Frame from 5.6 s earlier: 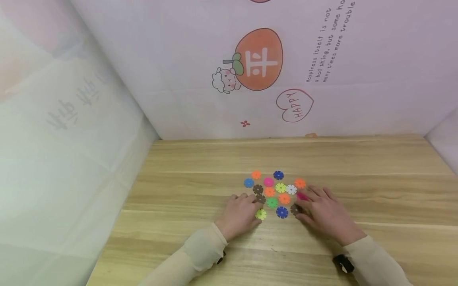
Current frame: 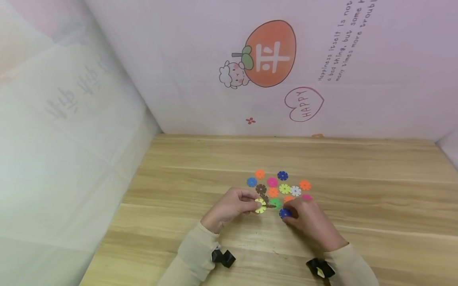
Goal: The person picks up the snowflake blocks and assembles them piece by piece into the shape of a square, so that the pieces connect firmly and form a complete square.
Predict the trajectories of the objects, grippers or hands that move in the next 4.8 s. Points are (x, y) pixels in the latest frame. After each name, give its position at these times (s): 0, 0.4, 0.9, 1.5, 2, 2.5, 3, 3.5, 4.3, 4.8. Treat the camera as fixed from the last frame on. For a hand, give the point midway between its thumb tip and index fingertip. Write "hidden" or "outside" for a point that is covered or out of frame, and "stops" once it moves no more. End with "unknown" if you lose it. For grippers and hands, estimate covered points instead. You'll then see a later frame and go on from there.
yellow snowflake block: (260, 206) (260, 205) (260, 205) (261, 206) (262, 207) (264, 208) (264, 219) (260, 228) (266, 234) (264, 229)
brown snowflake block: (270, 206) (270, 206) (270, 206) (272, 206) (273, 208) (273, 208) (272, 215) (266, 221) (269, 224) (265, 219)
dark blue snowflake block: (285, 214) (292, 211) (291, 204) (287, 209) (284, 208) (282, 208) (280, 210) (275, 215) (272, 214) (267, 208)
left hand: (266, 204) (266, 204) (266, 204) (268, 206) (269, 207) (270, 207) (272, 208) (276, 212) (277, 211) (271, 207)
right hand: (287, 215) (292, 213) (290, 204) (289, 205) (287, 205) (284, 205) (282, 208) (278, 212) (280, 206) (310, 194)

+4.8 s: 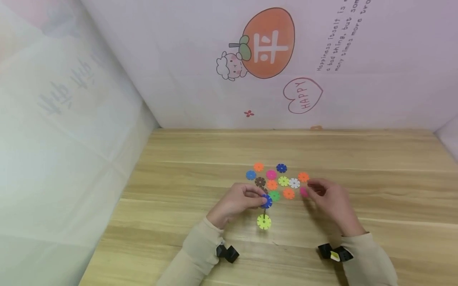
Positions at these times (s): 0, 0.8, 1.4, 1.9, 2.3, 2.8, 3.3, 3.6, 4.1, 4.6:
yellow snowflake block: (264, 222) (266, 222) (264, 223) (265, 225) (265, 227) (265, 231) (265, 235) (264, 237) (260, 236) (259, 237)
brown snowflake block: (265, 212) (266, 213) (266, 213) (267, 215) (267, 218) (268, 221) (268, 224) (267, 227) stops
dark blue snowflake block: (266, 201) (267, 202) (267, 202) (269, 204) (270, 207) (272, 210) (273, 214) (273, 216) stops
pink snowflake block: (304, 192) (306, 191) (304, 191) (291, 187) (281, 194) (278, 200) (277, 203) (277, 206) stops
left hand: (271, 201) (271, 200) (273, 201) (274, 202) (275, 205) (276, 208) (277, 211) stops
right hand: (309, 186) (308, 191) (305, 194) (294, 190) (284, 196) (282, 201) (282, 204) (281, 207) stops

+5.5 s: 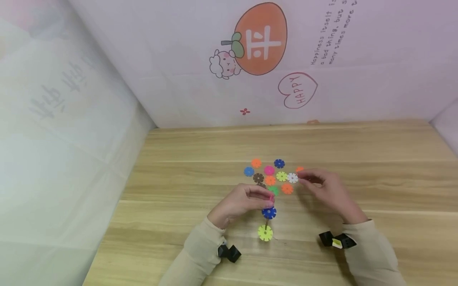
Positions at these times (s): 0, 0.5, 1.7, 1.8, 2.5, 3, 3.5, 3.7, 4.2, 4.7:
orange snowflake block: (300, 170) (300, 170) (302, 178) (298, 178) (282, 180) (273, 187) (271, 186) (271, 188) (270, 192) (271, 194)
right hand: (303, 180) (308, 172) (304, 176) (302, 175) (285, 178) (277, 186) (277, 184) (276, 185) (274, 191) (274, 193)

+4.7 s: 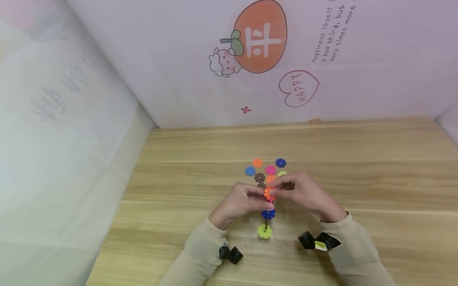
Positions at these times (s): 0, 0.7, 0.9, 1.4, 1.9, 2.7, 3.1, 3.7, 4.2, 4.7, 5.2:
orange snowflake block: (287, 188) (287, 188) (287, 188) (287, 188) (287, 188) (287, 188) (287, 188) (287, 188) (288, 190) (285, 192) (279, 197)
left hand: (279, 204) (278, 203) (277, 203) (277, 203) (277, 203) (272, 194) stops
right hand: (274, 193) (275, 189) (274, 190) (277, 183) (276, 190) (273, 192) (295, 179) (292, 188) (291, 192) (288, 196) (284, 200)

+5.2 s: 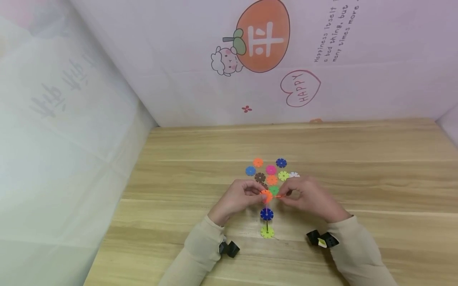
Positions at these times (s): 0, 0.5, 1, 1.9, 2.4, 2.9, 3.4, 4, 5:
orange snowflake block: (266, 195) (266, 196) (266, 196) (263, 196) (259, 198) stops
orange snowflake block: (280, 197) (274, 198) (274, 200) (272, 197) (269, 199) stops
right hand: (284, 200) (281, 201) (280, 203) (280, 201) (277, 201) (282, 191) (278, 192) (282, 193) (281, 198)

